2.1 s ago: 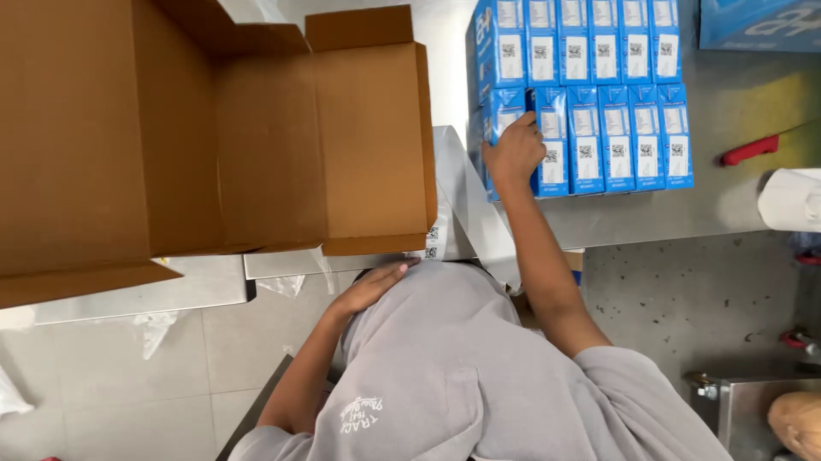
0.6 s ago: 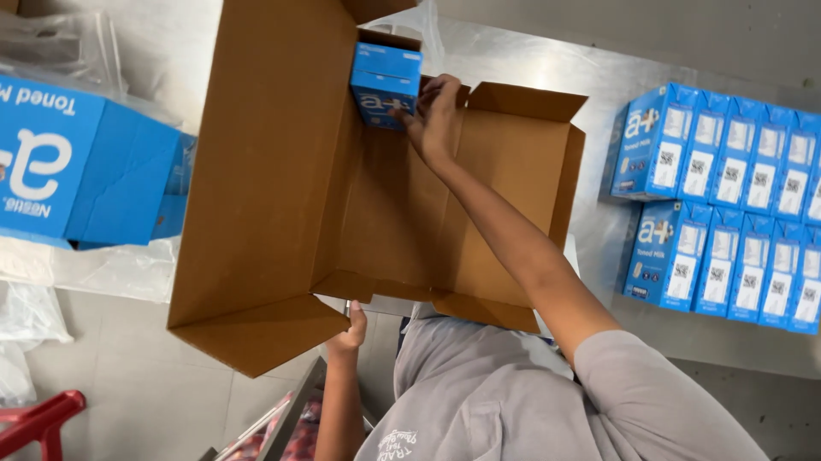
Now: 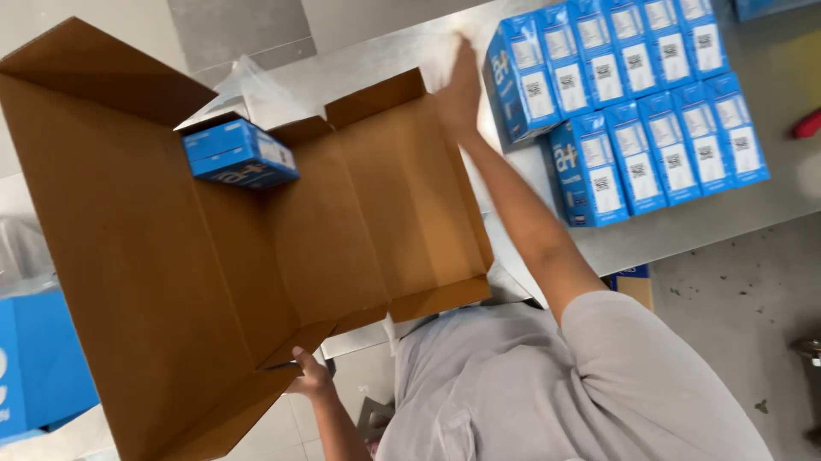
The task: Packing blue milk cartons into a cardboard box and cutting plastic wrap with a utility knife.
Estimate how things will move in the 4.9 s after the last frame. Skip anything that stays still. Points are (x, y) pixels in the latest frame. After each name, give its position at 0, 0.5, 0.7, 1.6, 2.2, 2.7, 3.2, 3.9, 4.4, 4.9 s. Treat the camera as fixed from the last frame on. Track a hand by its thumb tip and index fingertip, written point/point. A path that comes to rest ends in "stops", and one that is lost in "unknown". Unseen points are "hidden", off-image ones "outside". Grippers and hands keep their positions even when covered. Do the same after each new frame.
large cardboard box, blue outside and brown inside: (263, 243) (279, 242) (296, 256) (312, 271) (282, 269) (274, 249) (295, 255) (304, 251) (292, 249) (284, 263)
blue milk carton: (523, 77) (502, 69) (501, 70) (288, 203) (282, 186) stops
blue milk carton: (564, 61) (564, 61) (564, 61) (564, 61) (564, 61) (558, 59) (524, 52) (300, 224) stops
left hand: (299, 349)/(274, 344) (323, 336)/(288, 341) (338, 360)/(271, 368) (300, 362)/(299, 357) (299, 357)/(284, 352) (283, 348)/(280, 343) (289, 354)/(287, 341) (305, 347)/(296, 339) (304, 350)/(297, 338) (303, 349)/(277, 347)
right hand: (424, 77)/(462, 37) (497, 86)/(533, 46) (494, 86)/(530, 49) (302, 221)/(314, 187) (330, 187)/(334, 157) (540, 86)/(594, 56) (519, 86)/(519, 64) (333, 235)/(327, 208) (336, 231)/(354, 185) (590, 180)/(651, 168)

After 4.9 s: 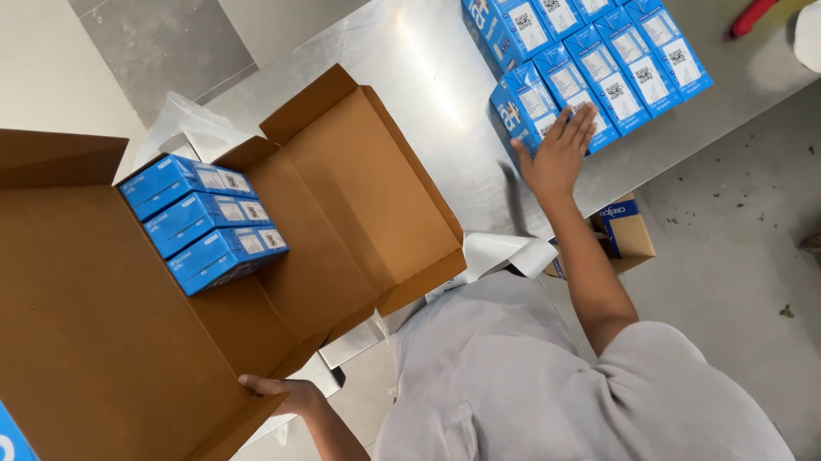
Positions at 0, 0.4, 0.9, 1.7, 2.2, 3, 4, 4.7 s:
large cardboard box, blue outside and brown inside: (237, 288) (237, 281) (221, 277) (252, 256) (222, 284) (237, 267) (244, 263) (242, 271)
blue milk carton: (529, 110) (519, 107) (357, 191) (240, 281) (252, 282) stops
blue milk carton: (575, 97) (575, 97) (575, 97) (575, 97) (575, 97) (537, 130) (281, 306) (276, 312)
left hand: (246, 378)/(225, 380) (254, 374)/(240, 372) (245, 361)/(239, 352) (290, 354)/(287, 346) (270, 376)/(257, 374) (271, 357)/(272, 355) (275, 352)/(263, 345) (277, 372)/(257, 373)
right hand: (516, 138)/(576, 110) (514, 134)/(561, 84) (373, 226)/(374, 178) (273, 273)/(275, 244) (462, 119)/(503, 93) (531, 134)/(572, 90) (304, 300)/(289, 276) (422, 142)/(454, 99)

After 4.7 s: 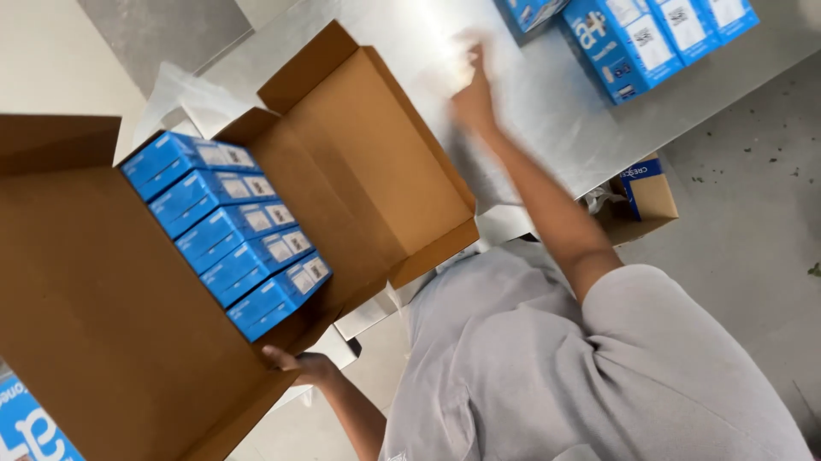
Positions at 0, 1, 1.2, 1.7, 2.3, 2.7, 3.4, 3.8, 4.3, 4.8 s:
large cardboard box, blue outside and brown inside: (231, 243) (241, 238) (247, 246) (256, 246) (270, 240) (267, 245) (233, 231) (247, 255) (254, 240) (234, 257)
blue milk carton: (625, 45) (534, 84) (405, 176) (329, 273) (309, 292) (308, 297) (292, 318) (285, 321) stops
blue milk carton: (682, 22) (682, 22) (682, 22) (682, 22) (682, 22) (682, 22) (682, 22) (682, 22) (617, 29) (263, 127)
left hand: (272, 347)/(251, 348) (296, 312)/(273, 314) (303, 313)/(278, 317) (315, 312)/(318, 328) (321, 315)/(322, 319) (305, 328)/(284, 322) (281, 333)/(263, 334) (288, 354)/(257, 355) (306, 328)/(292, 327) (294, 327)/(277, 329)
right hand: (418, 99)/(455, 47) (526, 120)/(563, 54) (407, 208)/(405, 172) (332, 288)/(325, 256) (338, 314)/(304, 252) (323, 293)/(317, 285) (321, 302)/(315, 288) (581, 10)/outside (597, 39)/outside (304, 134)/(300, 94)

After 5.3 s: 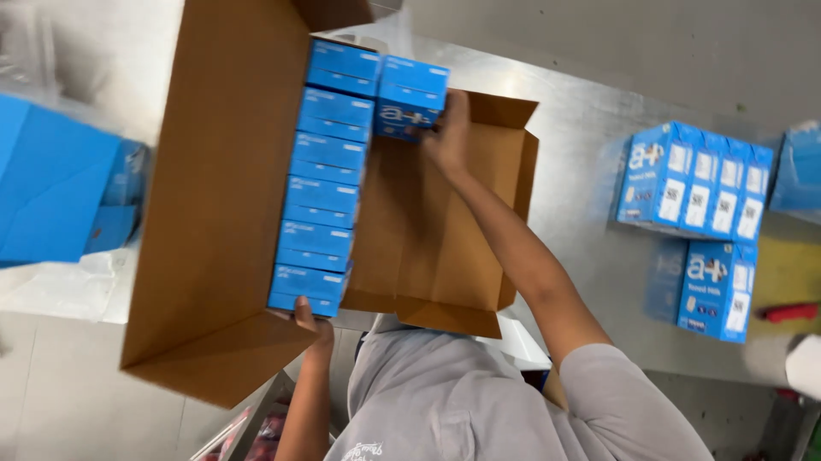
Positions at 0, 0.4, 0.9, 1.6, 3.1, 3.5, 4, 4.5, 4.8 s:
large cardboard box, blue outside and brown inside: (327, 192) (323, 190) (319, 182) (315, 168) (318, 158) (307, 178) (307, 183) (315, 177) (328, 188)
blue milk carton: (659, 175) (659, 175) (646, 167) (437, 156) (405, 126) stops
blue milk carton: (703, 183) (703, 183) (703, 183) (703, 183) (681, 168) (510, 182) (387, 176) (396, 168) (410, 170)
left hand: (304, 300)/(293, 284) (303, 314)/(276, 291) (296, 294)/(278, 276) (297, 270)/(287, 260) (295, 266)/(287, 255) (289, 275)/(264, 263) (292, 282)/(284, 269) (286, 288)/(273, 272) (298, 300)/(259, 281)
right hand: (409, 127)/(435, 95) (559, 105)/(602, 83) (647, 167)/(685, 157) (424, 182)/(455, 153) (667, 159)/(704, 160) (485, 208)/(512, 175) (382, 201)/(414, 171) (399, 198)/(437, 157) (632, 192)/(677, 196)

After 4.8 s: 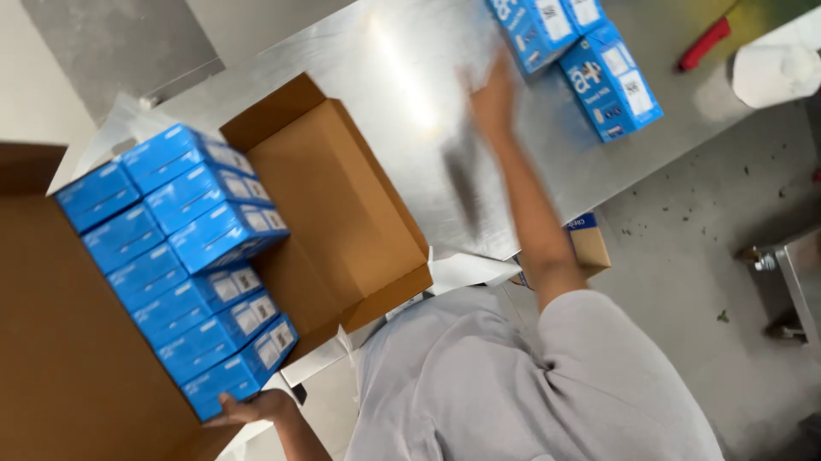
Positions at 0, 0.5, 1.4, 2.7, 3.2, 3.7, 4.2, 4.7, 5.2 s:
large cardboard box, blue outside and brown inside: (186, 282) (195, 282) (169, 287) (192, 268) (210, 294) (212, 292) (218, 280) (203, 258) (204, 266)
blue milk carton: (612, 85) (580, 81) (234, 264) (254, 248) stops
blue milk carton: (534, 26) (534, 26) (534, 26) hidden (391, 202) (278, 300) (292, 275) (281, 284) (281, 284)
blue milk carton: (584, 13) (584, 13) (584, 13) (584, 13) (584, 13) (584, 13) (584, 13) outside outside
left hand: (226, 394)/(187, 400) (239, 387)/(200, 393) (219, 377)/(193, 372) (243, 376)/(209, 378) (242, 366)/(207, 373) (255, 356)/(238, 354) (255, 355)/(224, 364) (257, 375)/(220, 380) (262, 372)/(227, 387)
right hand: (459, 71)/(501, 41) (561, 93)/(604, 76) (264, 275)/(275, 230) unknown

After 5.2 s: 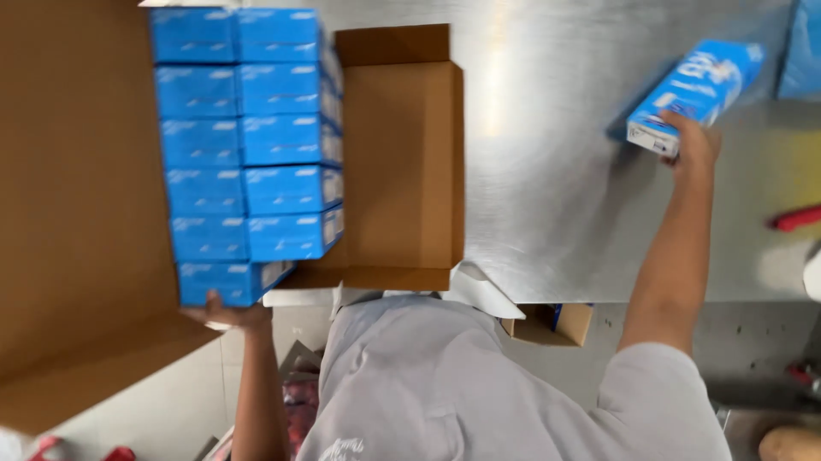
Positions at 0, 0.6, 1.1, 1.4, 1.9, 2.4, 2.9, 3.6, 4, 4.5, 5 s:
large cardboard box, blue outside and brown inside: (218, 166) (218, 202) (246, 198) (236, 211) (216, 203) (214, 167) (209, 176) (193, 246) (177, 248) (204, 192) (219, 195)
blue milk carton: (694, 95) (306, 337) (236, 324) (222, 327) (200, 320) (129, 342) stops
left hand: (218, 294)/(177, 290) (221, 283)/(199, 266) (260, 276)/(249, 271) (246, 285)/(231, 276) (209, 291)/(198, 276) (219, 283)/(177, 269) (222, 286)/(177, 276) (213, 301)/(174, 286) (234, 317)/(195, 294) (235, 324)/(102, 316) (239, 316)/(186, 321)
right hand: (664, 112)/(679, 112) (391, 282)/(375, 259) (328, 284)/(326, 256) (329, 299)/(327, 275) (310, 325)/(316, 285) (413, 224)/(426, 215) (407, 245)/(422, 213) (342, 276)/(358, 233) (291, 302)/(292, 239) (293, 156)/(289, 35) (244, 62)/(265, 37)

